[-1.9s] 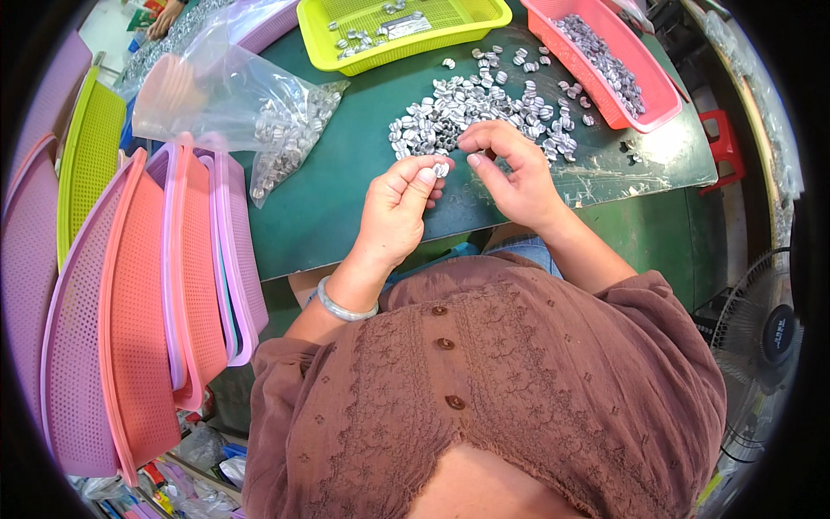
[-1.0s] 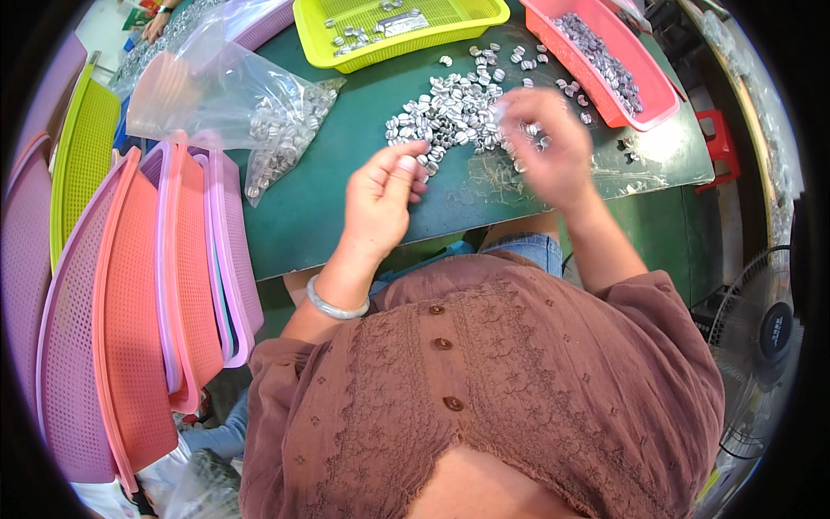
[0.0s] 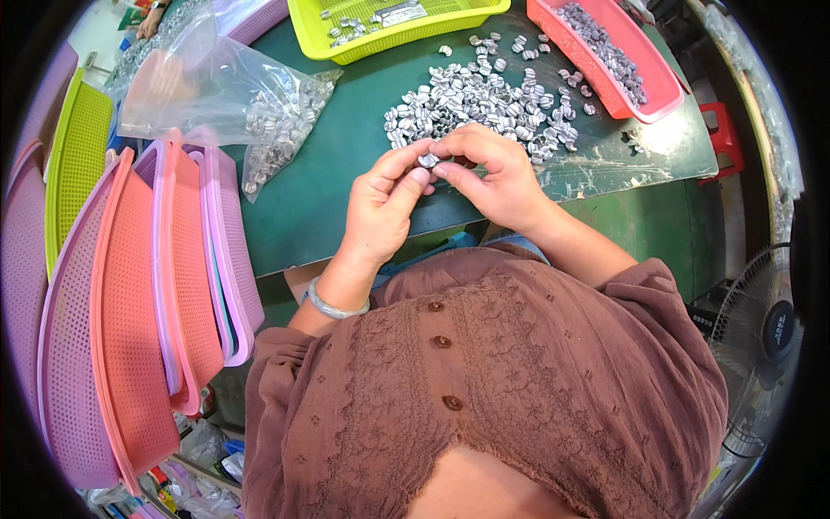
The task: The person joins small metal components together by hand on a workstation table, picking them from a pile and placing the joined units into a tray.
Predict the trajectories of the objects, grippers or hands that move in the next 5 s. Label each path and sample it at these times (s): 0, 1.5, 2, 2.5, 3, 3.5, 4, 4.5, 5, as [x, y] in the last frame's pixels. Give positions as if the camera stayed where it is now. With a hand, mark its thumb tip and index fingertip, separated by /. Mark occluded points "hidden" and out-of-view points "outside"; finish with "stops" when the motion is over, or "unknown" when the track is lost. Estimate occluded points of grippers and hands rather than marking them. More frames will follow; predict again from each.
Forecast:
small silver ribbed component: [428, 161] [424, 166] [422, 170] [417, 170] [416, 183] [415, 196] [409, 192] [412, 195] hidden
small silver ribbed component: hidden hidden [431, 160] [431, 160] [431, 166] [425, 172] [415, 169] [416, 174] [419, 177]
left hand: [424, 172]/[429, 143] [412, 168]/[428, 152] [413, 173]/[419, 155] [409, 175]/[410, 158] [395, 173]/[406, 161] [412, 169]/[427, 159] [399, 170]/[419, 155] [402, 174]/[414, 161] [406, 178]/[414, 164]
right hand: [444, 169]/[439, 151] [453, 182]/[451, 173] [457, 163]/[450, 155] [457, 164]/[450, 153] [444, 165]/[445, 161] [445, 171]/[440, 166] stops

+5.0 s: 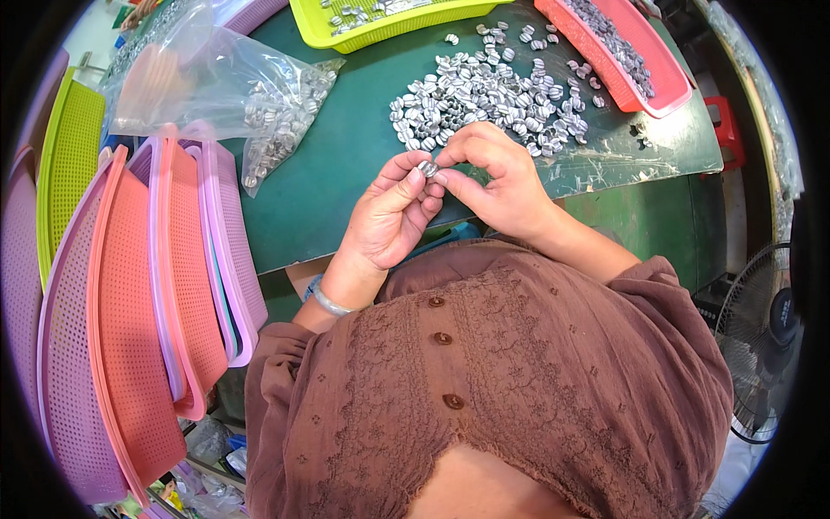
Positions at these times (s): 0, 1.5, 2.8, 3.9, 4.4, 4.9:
small silver ribbed component: hidden [425, 178] hidden hidden [437, 193] [436, 195]
small silver ribbed component: [428, 169] [524, 72] hidden hidden hidden hidden
small silver ribbed component: hidden hidden [455, 150] [451, 162] [452, 161] [450, 169]
left hand: [413, 169]/[422, 155] [419, 167]/[435, 147] [447, 167]/[445, 154] [442, 163]/[455, 158] [433, 161]/[455, 161] [430, 162]/[453, 165]
right hand: [448, 173]/[448, 161] [535, 86]/[541, 67] [467, 159]/[461, 147] [466, 167]/[459, 159] [463, 172]/[464, 160] [465, 177]/[466, 163]

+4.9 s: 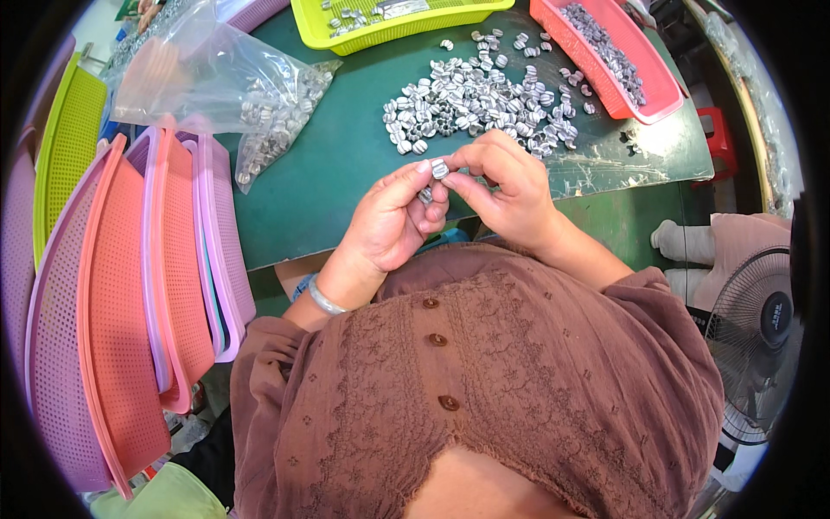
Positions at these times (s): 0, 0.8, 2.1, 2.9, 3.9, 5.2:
small silver ribbed component: [425, 196] hidden [423, 169] [419, 165] [428, 169] [427, 161]
small silver ribbed component: [440, 170] [443, 167] [462, 146] [460, 152] hidden [453, 166]
left hand: [421, 163]/[443, 167] [428, 166]/[445, 151] [409, 162]/[429, 157] [401, 156]/[426, 153] [410, 162]/[430, 152] [411, 165]/[418, 148]
right hand: [455, 178]/[456, 164] [457, 179]/[457, 163] [468, 158]/[470, 146] [465, 163]/[469, 151] unknown

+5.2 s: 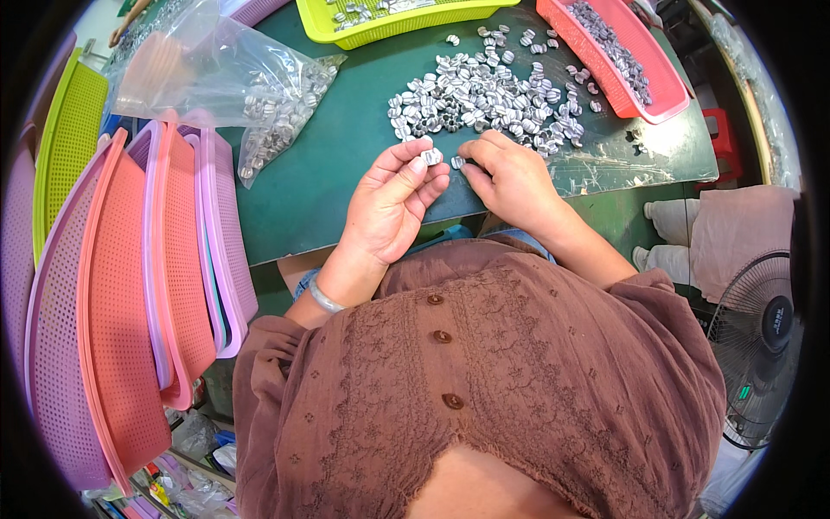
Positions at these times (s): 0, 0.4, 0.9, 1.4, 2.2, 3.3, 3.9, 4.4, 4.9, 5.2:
small silver ribbed component: [432, 157] [433, 157] [451, 160] hidden hidden hidden hidden hidden hidden hidden
small silver ribbed component: hidden hidden hidden hidden hidden [428, 139] [438, 131] [425, 176] [429, 178] [430, 182]
left hand: [416, 161]/[424, 144] [416, 160]/[426, 145] [434, 158]/[440, 145] [459, 173]/[455, 150] [451, 157]/[460, 164] [425, 149]/[425, 133] [422, 133]/[429, 131] [425, 135]/[439, 148] [428, 137]/[443, 154] [433, 141]/[452, 152]
right hand: [468, 169]/[466, 156] [465, 171]/[463, 151] [470, 166]/[466, 148] [643, 46]/[651, 39] [472, 162]/[462, 151] [619, 50]/[626, 36] [459, 157]/[452, 130] [458, 154]/[451, 132] [457, 159]/[454, 141] [460, 158]/[460, 141]

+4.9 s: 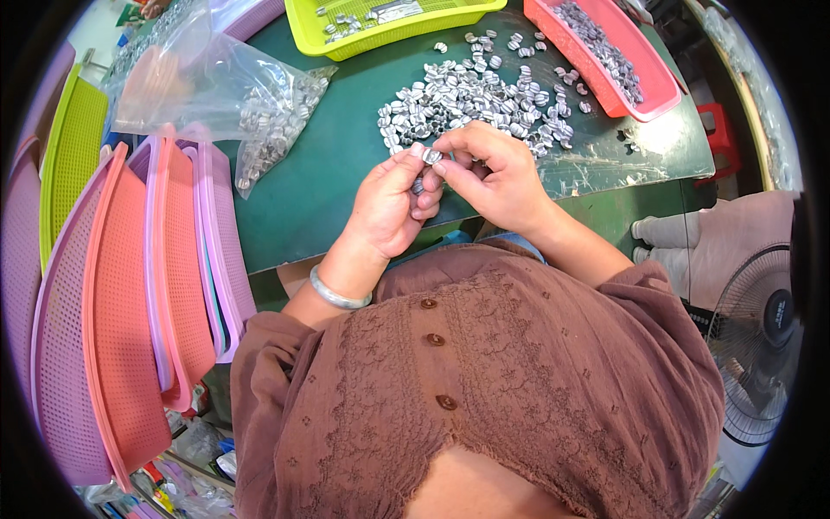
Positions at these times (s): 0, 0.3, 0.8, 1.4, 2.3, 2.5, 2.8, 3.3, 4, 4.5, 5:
small silver ribbed component: [432, 156] [439, 155] [440, 158] [460, 152] [443, 158] [442, 159] [441, 161] [441, 165] [445, 172] [447, 172] [454, 166]
left hand: [416, 145]/[431, 161] [420, 149]/[440, 159] [431, 155]/[439, 153] [427, 161]/[441, 166] [428, 156]/[444, 169] [427, 155]/[440, 170] [427, 157]/[438, 175] [426, 159]/[436, 178] [431, 162]/[442, 183] [432, 163]/[442, 181] [442, 165]/[451, 177]
right hand: [444, 166]/[441, 149] [447, 164]/[446, 148] [455, 171]/[446, 145] [465, 160]/[453, 116] [454, 160]/[438, 142] [454, 165]/[439, 147] [455, 169]/[443, 151] [456, 174]/[446, 158] [454, 182]/[455, 168] [453, 185]/[458, 150] [459, 176]/[463, 142]

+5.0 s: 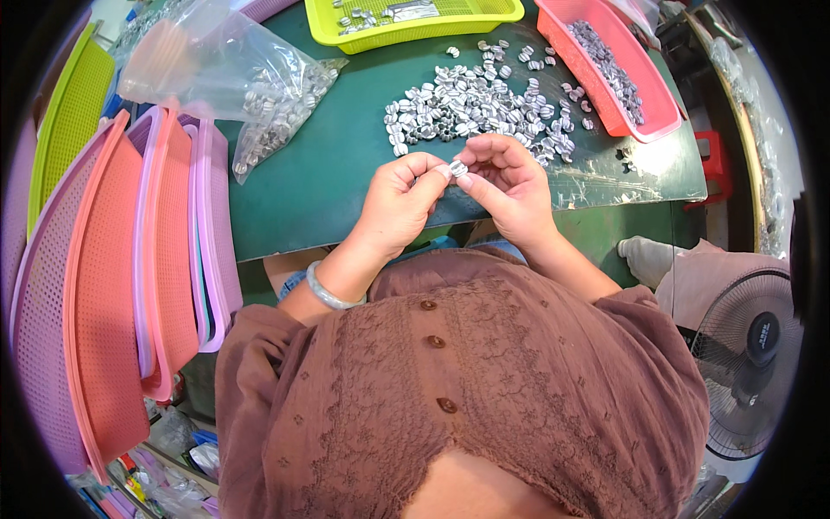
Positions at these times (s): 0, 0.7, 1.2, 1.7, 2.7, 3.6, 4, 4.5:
small silver ribbed component: hidden hidden hidden hidden [465, 151] [443, 167] [448, 175] hidden
left hand: [446, 167]/[454, 179] [450, 171]/[454, 182] [448, 171]/[455, 184] [445, 173]/[454, 181] [434, 159]/[446, 160] [429, 160]/[449, 165] [443, 168]/[456, 172] [443, 146]/[453, 155]
right hand: [463, 180]/[469, 146] [468, 180]/[471, 149] [467, 180]/[469, 151] [472, 178]/[473, 146] [474, 149]/[471, 140] [450, 182]/[452, 158] [488, 129]/[489, 116] [462, 165]/[454, 139]

